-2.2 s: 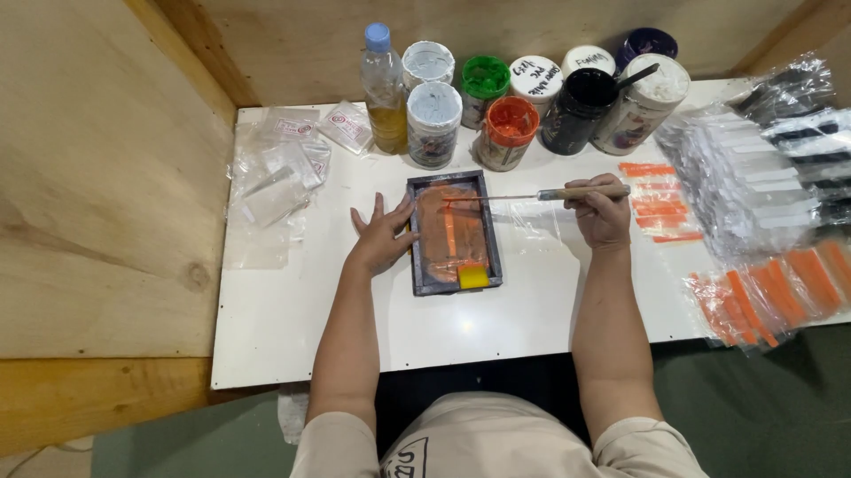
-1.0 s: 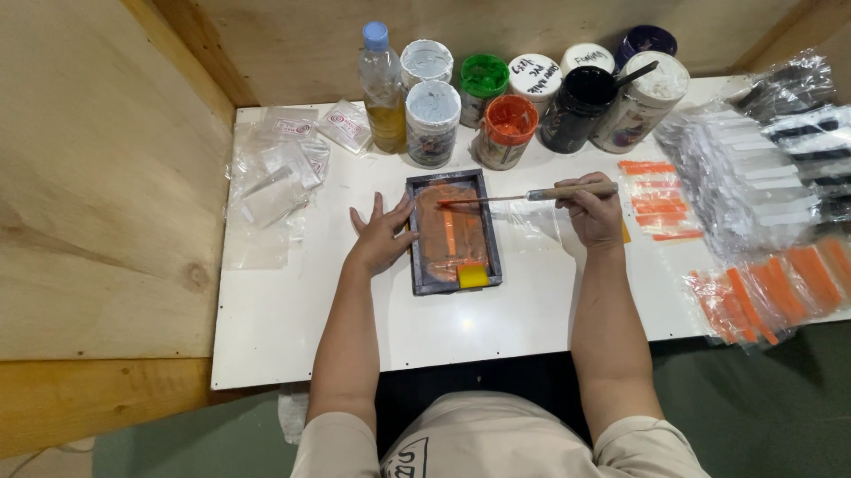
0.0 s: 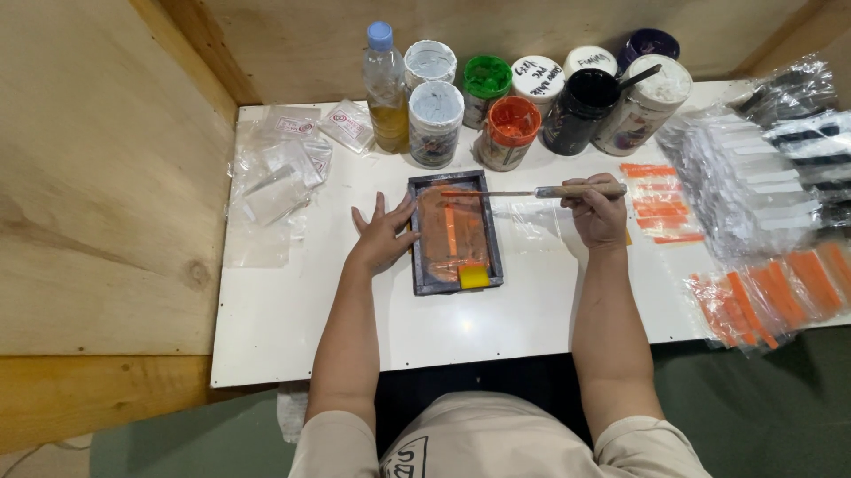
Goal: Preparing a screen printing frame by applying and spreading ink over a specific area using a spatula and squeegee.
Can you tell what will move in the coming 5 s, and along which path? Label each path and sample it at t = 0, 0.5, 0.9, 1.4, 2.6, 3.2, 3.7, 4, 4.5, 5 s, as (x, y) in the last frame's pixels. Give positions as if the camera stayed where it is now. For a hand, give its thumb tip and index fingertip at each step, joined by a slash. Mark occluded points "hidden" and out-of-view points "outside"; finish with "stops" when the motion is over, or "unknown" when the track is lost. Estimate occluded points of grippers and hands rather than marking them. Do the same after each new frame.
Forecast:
long metal spatula with wooden handle: (535, 193) (538, 194) (533, 197) (536, 196) (532, 197) (529, 197) (535, 193) (550, 183) (570, 169) (591, 151)
right hand: (585, 190)/(590, 182) (591, 190)/(597, 182) (583, 192)/(588, 184) (587, 191)/(593, 185) (584, 193)/(588, 185) (580, 191)/(585, 184) (590, 189)/(592, 181) (612, 186)/(613, 180) (634, 185)/(630, 179) (637, 184)/(646, 180)

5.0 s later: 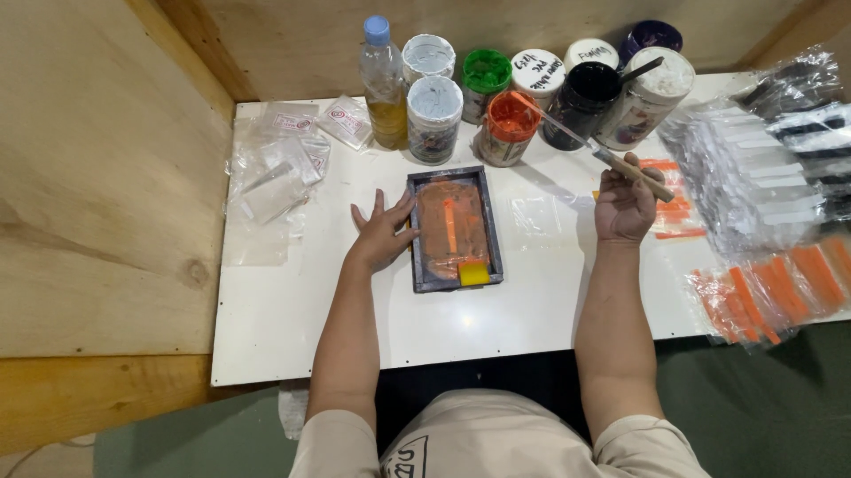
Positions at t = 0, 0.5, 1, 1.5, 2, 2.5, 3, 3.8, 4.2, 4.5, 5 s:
long metal spatula with wooden handle: (592, 146) (589, 150) (592, 138) (572, 133) stops
small yellow squeegee: (473, 272) (473, 272) (473, 272) (473, 272) (473, 272) (472, 274) (475, 258) (462, 189) (452, 189) (450, 194) (452, 201)
right hand: (638, 179)/(648, 174) (629, 180)/(643, 174) (631, 151)/(652, 137) (574, 148)/(603, 122) (536, 200)/(540, 192) (475, 292)/(475, 272) (473, 262)/(474, 254) (468, 190)/(463, 178) (456, 189)/(455, 186) (455, 195)/(452, 194) (457, 205)/(451, 201)

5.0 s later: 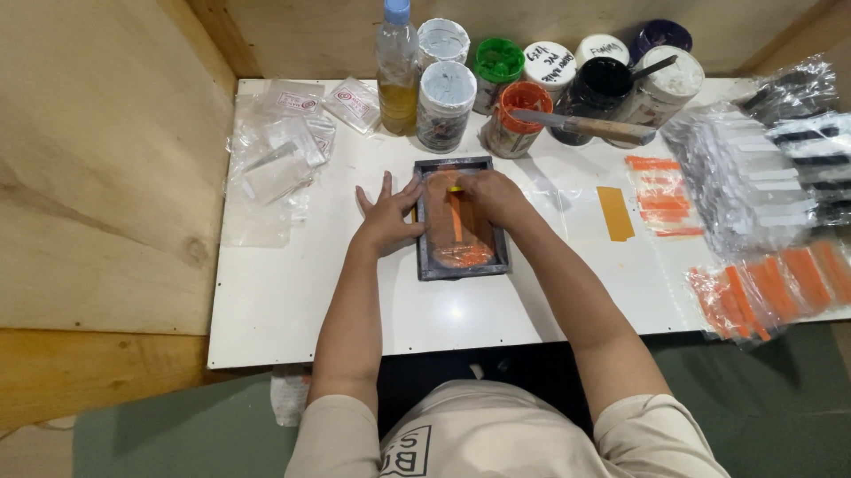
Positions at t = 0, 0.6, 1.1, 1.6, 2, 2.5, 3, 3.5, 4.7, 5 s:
small yellow squeegee: (457, 189) (458, 193) (456, 179) (458, 203) (461, 236) (465, 236) (461, 248) (463, 251) (468, 254) (472, 251)
right hand: (464, 192)/(457, 187) (465, 196)/(458, 185) (461, 186)/(457, 179) (459, 216)/(458, 205) (471, 240)/(463, 237) (474, 236)/(467, 226) (469, 250)/(459, 242) (474, 253)/(464, 244) stops

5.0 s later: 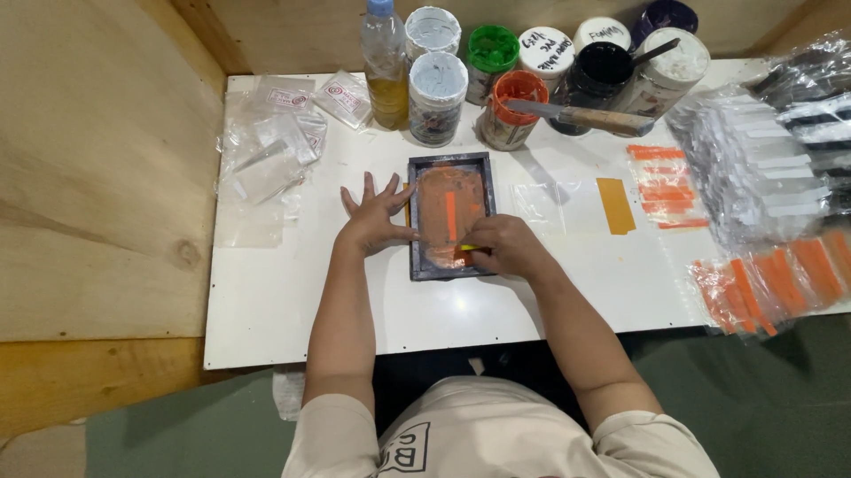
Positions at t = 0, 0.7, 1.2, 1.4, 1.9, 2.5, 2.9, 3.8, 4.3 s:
small yellow squeegee: (468, 248) (470, 244) (467, 197) (459, 179) (453, 181) (453, 226) (460, 174) (449, 221) (451, 173)
right hand: (468, 251)/(461, 244) (467, 245)/(465, 238) (471, 201)/(470, 188) (465, 179)/(461, 168) (455, 177)/(455, 171) (451, 227)/(450, 219) (463, 168)/(465, 162) (446, 221)/(449, 211) (452, 169)/(456, 161)

